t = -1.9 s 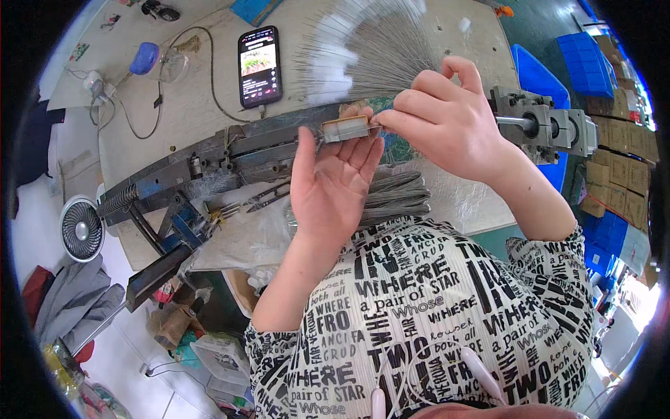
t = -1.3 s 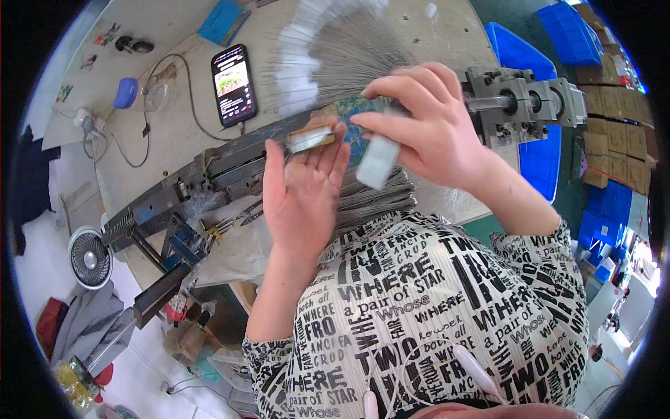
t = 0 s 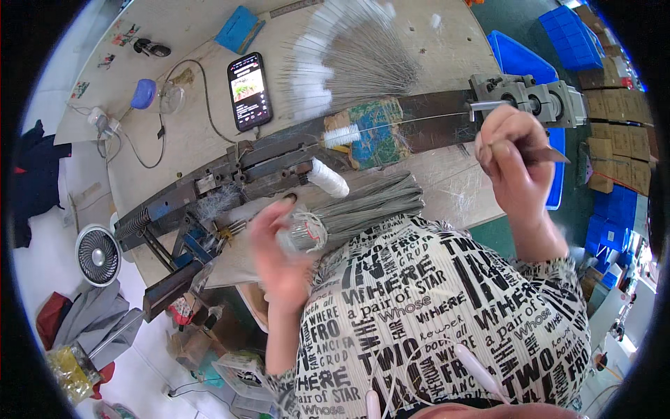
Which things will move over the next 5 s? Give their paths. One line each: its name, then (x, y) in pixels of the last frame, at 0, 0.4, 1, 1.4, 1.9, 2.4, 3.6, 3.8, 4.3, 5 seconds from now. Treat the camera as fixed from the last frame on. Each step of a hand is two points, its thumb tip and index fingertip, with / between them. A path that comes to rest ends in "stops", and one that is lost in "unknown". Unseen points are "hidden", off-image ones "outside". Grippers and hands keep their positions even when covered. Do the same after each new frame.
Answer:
flat metal blade: (542, 155) (487, 148) (433, 144) (412, 61) (349, 175) (326, 157) (368, 142) (365, 144) (401, 68) (349, 123)
yellow bristle holder: (339, 149) (339, 149) (339, 149) (339, 149) (339, 149) hidden (348, 148) (348, 150) (363, 99) (336, 139)
white wrapped lever handle: (328, 178) (327, 174) (332, 179) (332, 179) (332, 179) (314, 179) (308, 182) stops
wire brush stem: hidden hidden (310, 129) (399, 149) (443, 116) (446, 113) (407, 115) (407, 115) (407, 115) (388, 123)
white bristle tuft: hidden hidden hidden hidden hidden hidden hidden hidden (404, 147) (324, 143)
left hand: (292, 235)/(278, 207) (272, 220)/(305, 206) (289, 200)/(310, 194) (350, 183)/(348, 177) (295, 176)/(291, 171) (339, 183)/(327, 167) (226, 252)/(236, 243) (222, 248)/(231, 242) (388, 157)/(389, 161) (297, 143)/(343, 129)
right hand: (486, 150)/(483, 144) (330, 180)/(334, 178) (444, 140)/(436, 135) (418, 65)/(406, 49) (360, 155)/(348, 151) (339, 147)/(321, 144) (380, 142)/(360, 129) (379, 142)/(360, 129) (387, 103)/(370, 88) (353, 128)/(341, 117)

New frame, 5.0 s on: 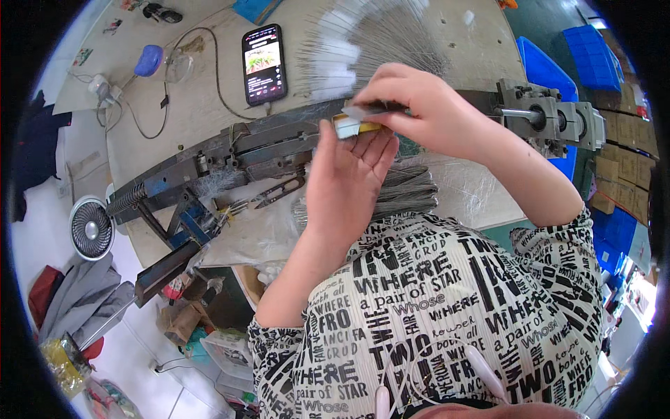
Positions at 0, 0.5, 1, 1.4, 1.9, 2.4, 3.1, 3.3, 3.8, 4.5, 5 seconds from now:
flat metal blade: (375, 109) (382, 119) (389, 129) (394, 137) (476, 178) (475, 183) (458, 175) (452, 172) (428, 162) (397, 165) (374, 167)
wire brush stem: (415, 116) (400, 120) (397, 119) (400, 115) (410, 108) (410, 108) (410, 108) (410, 108) (396, 133) hidden hidden
wire brush stem: hidden hidden hidden hidden hidden hidden hidden hidden hidden (419, 141) (481, 117)
white bristle tuft: (347, 128) (347, 124) (348, 127) (355, 122) (343, 120) (343, 120) (343, 120) (343, 120) (365, 139) hidden hidden
left hand: (317, 123)/(365, 114) (303, 126)/(362, 107) (303, 126)/(358, 107) (302, 122)/(365, 110) (315, 178)/(332, 162) (197, 285)/(201, 281) (355, 211)/(333, 159) (391, 194)/(396, 171) (318, 187)/(339, 168) (356, 176)/(357, 169) (324, 164)/(323, 153)
right hand: (378, 115)/(367, 102) (411, 127)/(399, 114) (405, 128)/(396, 121) (410, 123)/(405, 114) (474, 188)/(466, 173) (471, 189)/(471, 176) (566, 149)/(557, 130) (533, 186)/(516, 133) (426, 153)/(414, 134) (464, 57)/(448, 33) (388, 150)/(365, 135)

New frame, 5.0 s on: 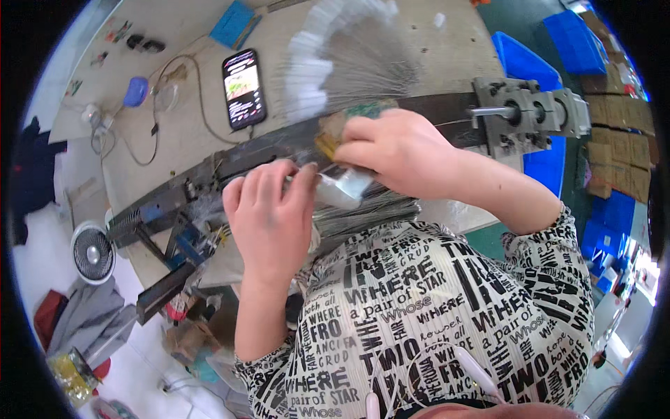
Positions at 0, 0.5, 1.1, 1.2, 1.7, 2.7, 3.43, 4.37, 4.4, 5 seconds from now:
flat metal blade: (353, 183) (317, 163) (359, 135) (350, 147) (391, 87) hidden hidden (424, 188) (434, 195) (431, 180)
yellow bristle holder: (328, 146) (334, 144) (340, 143) (336, 141) (347, 121) (323, 143) (321, 145) (313, 151) (313, 152) hidden
white wrapped lever handle: (335, 192) (326, 194) (309, 190) stops
wire brush stem: (448, 123) (439, 123) (397, 124) (397, 124) (397, 124) (365, 135) (363, 136) (383, 130) stops
white bristle tuft: hidden hidden hidden hidden (400, 141) (311, 150) (319, 148) (317, 149) (314, 150) (329, 145)
left hand: (307, 186)/(304, 176) (337, 184)/(335, 163) (217, 250)/(229, 241) (217, 252)/(226, 243) (394, 149)/(399, 154) (278, 154)/(331, 130) (276, 154)/(324, 129) (278, 150)/(326, 131) (280, 152)/(324, 133) (201, 303)/(208, 294)
right hand: (365, 166)/(341, 154) (328, 155)/(314, 151) (361, 147)/(349, 129) (360, 141)/(348, 126) (380, 122)/(358, 108) (367, 151)/(352, 142) (366, 143)/(353, 138) (412, 159)/(396, 142) (421, 169)/(406, 151) (442, 180)/(436, 170)

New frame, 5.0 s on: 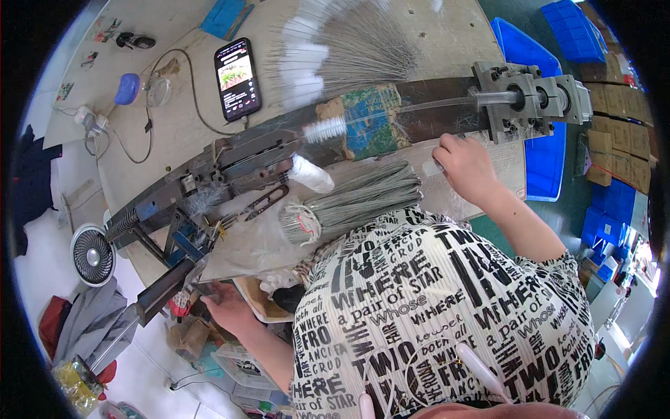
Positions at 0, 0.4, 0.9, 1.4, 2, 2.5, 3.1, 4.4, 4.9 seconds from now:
flat metal blade: (435, 167) (493, 170) (463, 147) (429, 125) (378, 137) (329, 152) (322, 151) (386, 97) (359, 53)
yellow bristle holder: hidden hidden hidden (320, 131) (320, 131) hidden hidden (355, 117) (333, 82)
wire brush stem: hidden hidden hidden (321, 90) (427, 135) (458, 101) hidden hidden (382, 115)
metal crank handle: (206, 292) (202, 295) (205, 316) (205, 316) hidden hidden hidden hidden hidden
left hand: (201, 293)/(208, 283) (202, 298)/(211, 292) (312, 208)/(320, 186) (294, 193)/(310, 173) (373, 159)/(369, 159) (276, 184)/(265, 169) (326, 175)/(311, 161) (348, 119)/(359, 120) (400, 123)/(407, 129)
right hand: (446, 167)/(440, 157) (494, 157)/(485, 141) (423, 182)/(404, 139) (440, 125)/(421, 108) (446, 14)/outside (342, 139)/(338, 134) (333, 143)/(315, 135) (378, 107)/(357, 94) (347, 72)/(329, 54)

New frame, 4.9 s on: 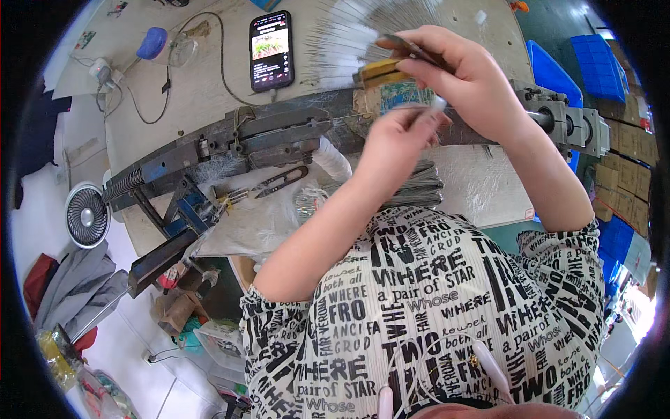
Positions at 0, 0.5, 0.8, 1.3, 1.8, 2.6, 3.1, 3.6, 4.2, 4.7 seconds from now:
flat metal blade: (421, 52) (412, 52) (425, 77) (394, 95) hidden hidden (470, 175) (450, 180) (516, 153) (391, 152)
yellow bristle holder: (382, 72) (376, 60) (393, 85) (375, 111) (370, 109) (367, 108) (366, 114) (373, 127) stops
white wrapped lever handle: (331, 159) (331, 159) (331, 159) (331, 159) (331, 159) (331, 159) (331, 159) (331, 159) (331, 159) (360, 155)
wire brush stem: (366, 116) (366, 116) (366, 116) (391, 111) (416, 107) (420, 105) (432, 111) stops
white bristle tuft: (439, 103) (454, 138) (397, 103) (365, 114) (362, 110) (368, 110) (368, 112) (380, 111) stops
left hand: (440, 124)/(442, 131) (440, 137)/(435, 138) (406, 116)/(415, 122) (329, 106)/(382, 101) (318, 109)/(376, 97) (313, 109)/(373, 97) (322, 106)/(372, 102) (224, 242)/(232, 228) (210, 254)/(220, 242) (316, 192)/(326, 171)
right hand: (408, 67)/(392, 46) (399, 70)/(386, 48) (412, 91)/(402, 72) (403, 102)/(394, 91) (430, 116)/(418, 103) (430, 112)/(422, 101) (460, 146)/(453, 125) (454, 187)/(447, 174) (494, 152)/(493, 147) (382, 158)/(380, 142)

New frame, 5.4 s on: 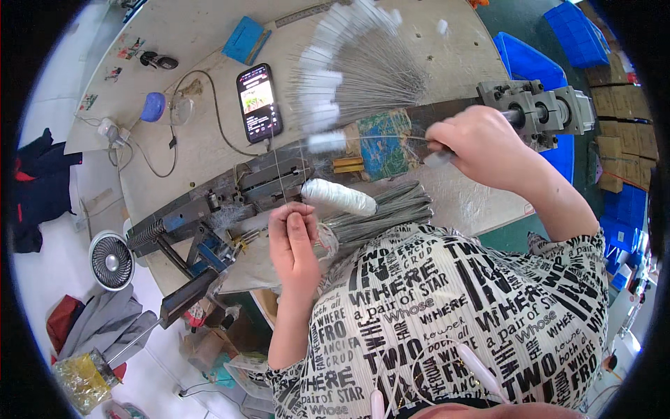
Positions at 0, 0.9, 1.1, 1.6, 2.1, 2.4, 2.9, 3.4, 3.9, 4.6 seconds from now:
flat metal blade: (439, 157) (353, 180) (346, 176) (365, 185) (378, 184) (399, 96) (351, 137) hidden hidden (371, 165)
yellow bristle holder: (349, 164) (349, 164) (349, 164) (349, 164) (360, 140) (368, 123) (344, 155) (339, 153) (337, 153) (332, 153)
white wrapped lever handle: (339, 197) (339, 197) (339, 197) (326, 196) (315, 199) (315, 199) hidden hidden hidden hidden
wire brush stem: (289, 157) (461, 129) (454, 130) (421, 133) (395, 136) (395, 136) (388, 140) (380, 145) (385, 142) (375, 142)
white bristle tuft: hidden hidden hidden hidden hidden (415, 165) (334, 158) stops
left hand: (292, 216)/(306, 209) (304, 197)/(299, 192) (309, 204)/(305, 191) (323, 204)/(319, 196) (239, 260)/(247, 253) (398, 174)/(401, 179) (329, 167)/(352, 159) (298, 163)/(346, 139) (294, 162)/(341, 138) (285, 163)/(340, 139)
right hand: (449, 139)/(447, 133) (364, 167)/(359, 162) (353, 164)/(336, 159) (360, 170)/(335, 163) (390, 179)/(379, 171) (393, 128)/(371, 110) (361, 143)/(348, 133) (385, 157)/(369, 152) (383, 148)/(366, 140) (386, 146)/(376, 138)

